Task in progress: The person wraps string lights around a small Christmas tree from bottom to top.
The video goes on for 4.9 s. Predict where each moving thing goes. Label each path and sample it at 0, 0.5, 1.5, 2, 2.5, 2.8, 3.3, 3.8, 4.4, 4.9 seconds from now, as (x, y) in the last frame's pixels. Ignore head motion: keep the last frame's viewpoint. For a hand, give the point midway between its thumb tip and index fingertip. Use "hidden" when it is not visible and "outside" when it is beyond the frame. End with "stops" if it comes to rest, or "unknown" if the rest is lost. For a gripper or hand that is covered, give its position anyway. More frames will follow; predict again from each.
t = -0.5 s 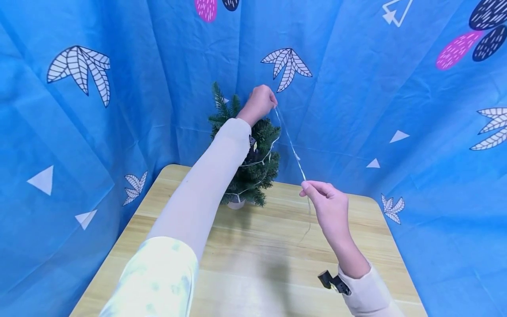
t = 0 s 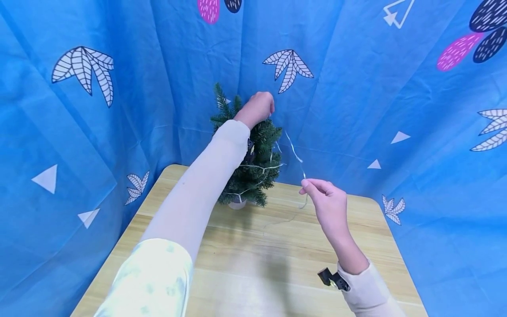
white string lights: (287, 141) (290, 146) (300, 144) (295, 127) (289, 119) (280, 121) (261, 130) (247, 137) (242, 150) (249, 158)
left hand: (269, 112) (292, 128) (295, 134) (285, 100) (281, 76) (263, 67) (229, 62) (207, 76) (199, 99) (202, 119)
right hand: (299, 183) (301, 180) (303, 178) (301, 178) (297, 179) (293, 183) (281, 184) (270, 188) (271, 194) (281, 201)

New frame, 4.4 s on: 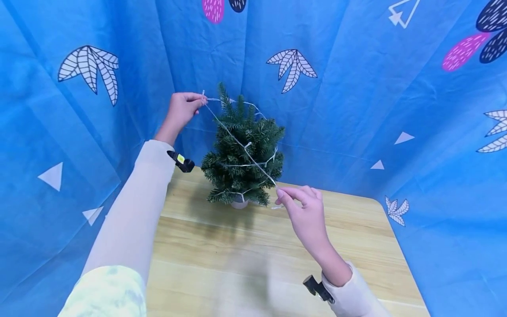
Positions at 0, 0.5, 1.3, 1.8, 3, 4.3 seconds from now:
white string lights: (246, 150) (252, 157) (253, 165) (265, 162) (270, 159) (269, 146)
left hand: (203, 98) (205, 118) (209, 127) (214, 132) (260, 161) (263, 153)
right hand: (274, 193) (284, 201) (299, 204) (323, 188) (314, 157) (292, 104)

